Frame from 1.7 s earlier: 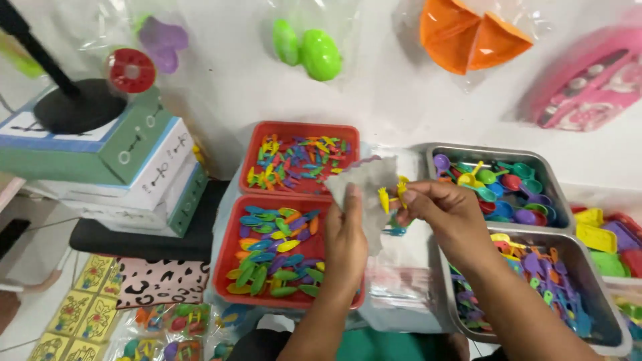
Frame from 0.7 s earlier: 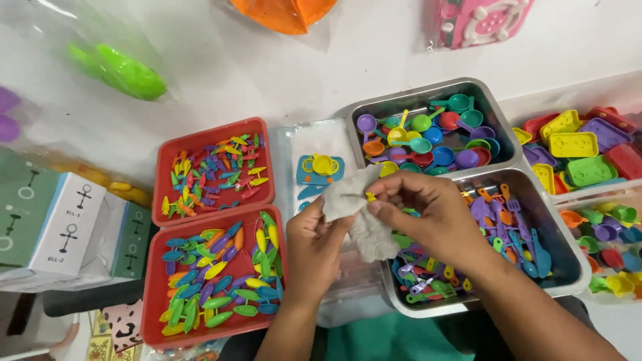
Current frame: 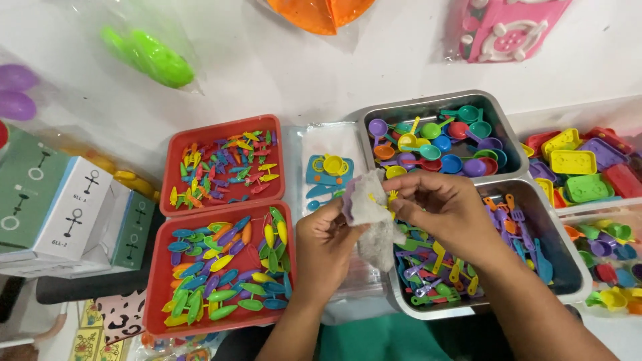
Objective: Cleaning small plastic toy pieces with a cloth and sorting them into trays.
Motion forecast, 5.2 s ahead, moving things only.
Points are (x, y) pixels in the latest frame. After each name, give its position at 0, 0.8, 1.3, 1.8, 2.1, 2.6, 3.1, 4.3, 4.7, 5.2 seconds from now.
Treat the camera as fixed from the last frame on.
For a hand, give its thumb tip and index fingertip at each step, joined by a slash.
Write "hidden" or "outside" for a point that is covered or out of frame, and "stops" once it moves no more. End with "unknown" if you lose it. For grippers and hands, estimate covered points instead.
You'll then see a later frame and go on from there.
grey and purple cloth: (371, 216) (365, 214) (369, 206) (366, 216) (371, 223) (243, 207) (367, 243) (398, 194) (396, 188) (372, 193)
yellow plastic toy piece: (391, 201) (368, 191) (380, 191) (384, 191) (393, 187) (352, 247) (312, 191) stops
purple plastic toy piece: (231, 244) (231, 244) (231, 244) (231, 244) (231, 244) (231, 244) (231, 244) hidden (225, 223) (346, 183)
left hand: (371, 223)/(369, 201) (363, 207)/(362, 201) (373, 208)/(368, 189) (373, 203)/(362, 220) (366, 224)/(368, 214) (241, 193)/(244, 189) (353, 257)/(352, 242) (224, 251)/(221, 227) (219, 240)/(214, 231) (353, 195)/(344, 186)
right hand: (393, 210)/(388, 192) (384, 208)/(382, 193) (379, 206)/(379, 193) (390, 206)/(384, 195) (398, 201)/(392, 188) (367, 250)/(361, 246) (377, 253)/(366, 227) (417, 178)/(405, 173) (416, 177)/(404, 167) (419, 183)/(386, 180)

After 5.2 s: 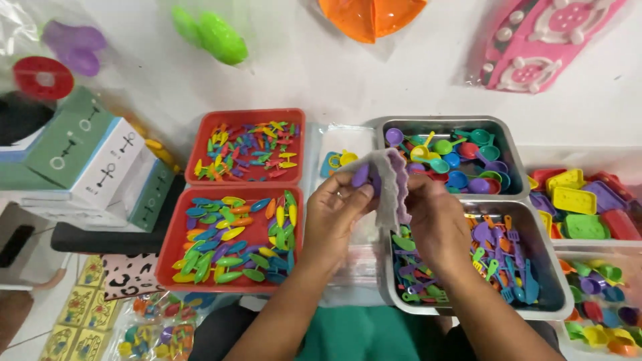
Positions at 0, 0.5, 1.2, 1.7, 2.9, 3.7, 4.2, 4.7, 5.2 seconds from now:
grey and purple cloth: (389, 189) (395, 201) (398, 216) (392, 211) (397, 195) (441, 170) (408, 188) (416, 184) (401, 199)
purple plastic toy piece: (365, 178) (377, 193) hidden hidden (370, 205) (343, 175) (370, 177) (397, 184) hidden
left hand: (371, 188)/(363, 179) (368, 206)/(356, 170) (385, 225)/(389, 212) (383, 225)/(385, 206) (379, 215)/(377, 199) (350, 187)/(341, 173) (376, 197)/(369, 185) (388, 209)/(385, 196) (373, 216)/(378, 187)
right hand: (435, 185)/(404, 178) (399, 205)/(396, 193) (409, 204)/(406, 231) (392, 205)/(393, 220) (408, 194)/(399, 201) (474, 166)/(433, 166) (408, 201)/(407, 206) (418, 195)/(411, 202) (401, 204)/(394, 200)

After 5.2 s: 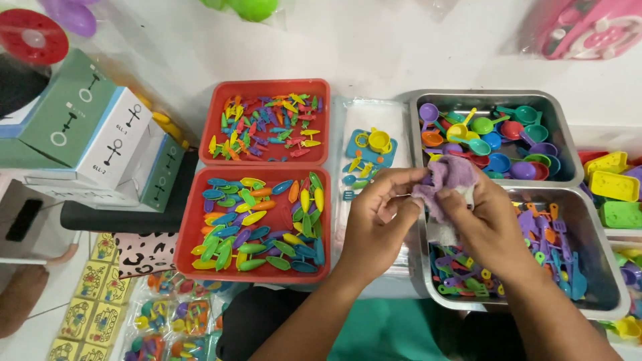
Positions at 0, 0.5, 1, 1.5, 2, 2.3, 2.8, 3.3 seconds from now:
grey and purple cloth: (445, 189) (444, 199) (446, 198) (445, 197) (522, 146) (474, 180) (453, 213) (435, 208)
purple plastic toy piece: hidden hidden hidden (415, 183) (395, 191) (403, 200) hidden hidden
left hand: (417, 207)/(424, 175) (421, 202)/(424, 183) (422, 205)/(424, 185) (430, 201)/(419, 172) (398, 195)/(398, 171) (437, 190)/(421, 155) (451, 221)/(449, 190) (443, 194)/(432, 186)
right hand: (445, 194)/(437, 189) (441, 195)/(442, 219) (441, 192)/(447, 220) (442, 190)/(451, 211) (517, 150)/(516, 153) (511, 179)/(492, 178) (464, 211)/(462, 196) (448, 209)/(463, 213)

